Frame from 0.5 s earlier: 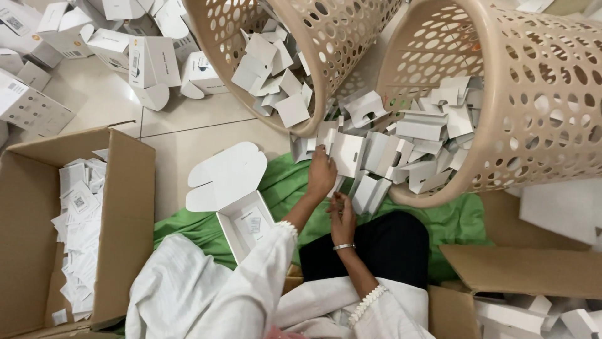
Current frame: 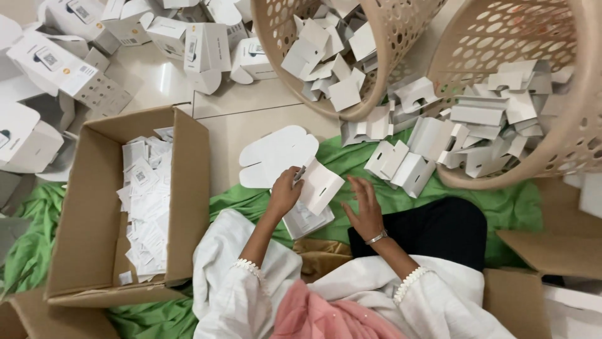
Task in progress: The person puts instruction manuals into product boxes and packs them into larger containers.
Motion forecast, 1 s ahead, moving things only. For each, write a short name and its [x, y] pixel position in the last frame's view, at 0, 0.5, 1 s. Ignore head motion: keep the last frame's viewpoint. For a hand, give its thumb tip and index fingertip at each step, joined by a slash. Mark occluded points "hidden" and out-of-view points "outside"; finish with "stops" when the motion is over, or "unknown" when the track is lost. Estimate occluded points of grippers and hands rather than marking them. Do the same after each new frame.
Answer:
white folded cardboard insert: [318, 186] [305, 198] [300, 181]
left hand: [302, 181]/[299, 170] [294, 192]/[294, 181] [289, 188]/[282, 181]
right hand: [344, 200]/[348, 177] [318, 213]/[309, 201] [310, 190]/[323, 174]

